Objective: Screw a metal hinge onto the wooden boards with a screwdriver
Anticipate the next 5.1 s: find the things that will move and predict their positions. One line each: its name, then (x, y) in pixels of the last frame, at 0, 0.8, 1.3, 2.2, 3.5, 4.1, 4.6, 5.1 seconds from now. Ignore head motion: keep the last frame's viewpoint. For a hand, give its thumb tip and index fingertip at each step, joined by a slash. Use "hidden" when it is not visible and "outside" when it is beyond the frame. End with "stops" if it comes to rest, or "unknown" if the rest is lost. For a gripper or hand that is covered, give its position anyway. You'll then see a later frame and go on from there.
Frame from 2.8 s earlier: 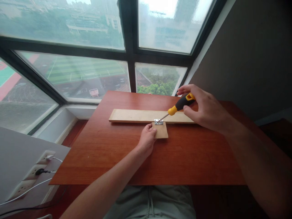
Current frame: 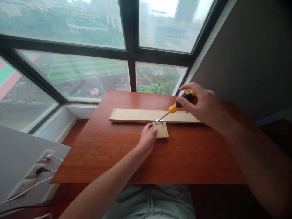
yellow and black screwdriver: (178, 105) (177, 104) (178, 103) (179, 103) (178, 103) (174, 101) (184, 116) (181, 123)
right hand: (180, 100)/(180, 91) (178, 101)/(177, 88) (180, 100)/(178, 87) (181, 99)/(181, 87) (182, 102)/(180, 86) (174, 98)/(170, 82) (178, 113)/(172, 105) (156, 122)/(162, 123)

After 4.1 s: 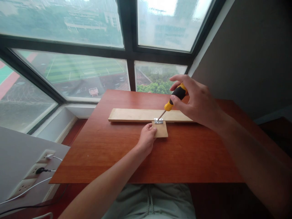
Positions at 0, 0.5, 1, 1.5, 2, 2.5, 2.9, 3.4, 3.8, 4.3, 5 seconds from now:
yellow and black screwdriver: (173, 100) (183, 115) (180, 122) (179, 127) (178, 130) (199, 121) (185, 109) (180, 107) (178, 105) (177, 107) (178, 108)
metal screw: (156, 122) (156, 122) (155, 122) (164, 120) (173, 130) stops
right hand: (173, 97)/(169, 81) (177, 112)/(172, 104) (155, 122)/(161, 123) (165, 119)/(167, 121) (174, 132)/(176, 133) (192, 105)/(190, 93) (186, 97)/(186, 87) (178, 93)/(181, 94) (178, 92)/(181, 94) (174, 99)/(179, 96) (177, 102)/(175, 97)

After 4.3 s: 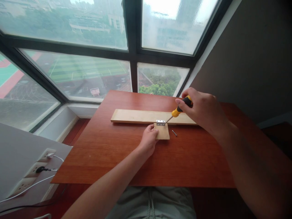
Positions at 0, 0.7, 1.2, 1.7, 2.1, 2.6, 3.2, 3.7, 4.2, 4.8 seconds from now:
right hand: (178, 101)/(182, 99) (181, 104)/(179, 99) (183, 107)/(180, 97) (184, 108)/(179, 100) (181, 104)/(185, 103) (182, 108)/(186, 103) (185, 114)/(179, 102) (183, 109)/(180, 99) (182, 110)/(181, 92) (185, 112)/(178, 94)

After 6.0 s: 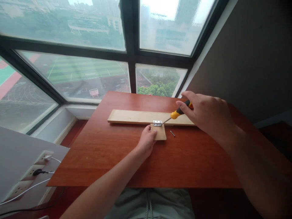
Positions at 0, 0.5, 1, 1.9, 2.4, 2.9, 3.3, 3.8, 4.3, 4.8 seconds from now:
right hand: (179, 104)/(182, 97) (178, 110)/(176, 96) (182, 111)/(175, 94) (180, 109)/(175, 95) (180, 110)/(174, 94) (181, 109)/(174, 95) (181, 110)/(174, 96) (183, 111)/(175, 97) (187, 112)/(180, 100) (187, 111)/(182, 96)

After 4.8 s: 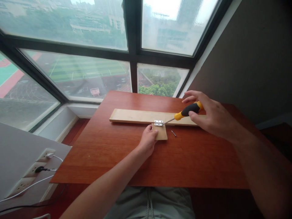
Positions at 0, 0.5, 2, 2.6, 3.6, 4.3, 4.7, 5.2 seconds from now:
right hand: (189, 111)/(184, 96) (191, 111)/(185, 101) (193, 109)/(188, 100) (192, 108)/(189, 101) (190, 108)/(187, 96) (188, 105)/(185, 95) (186, 103)/(187, 96) (189, 108)/(184, 97)

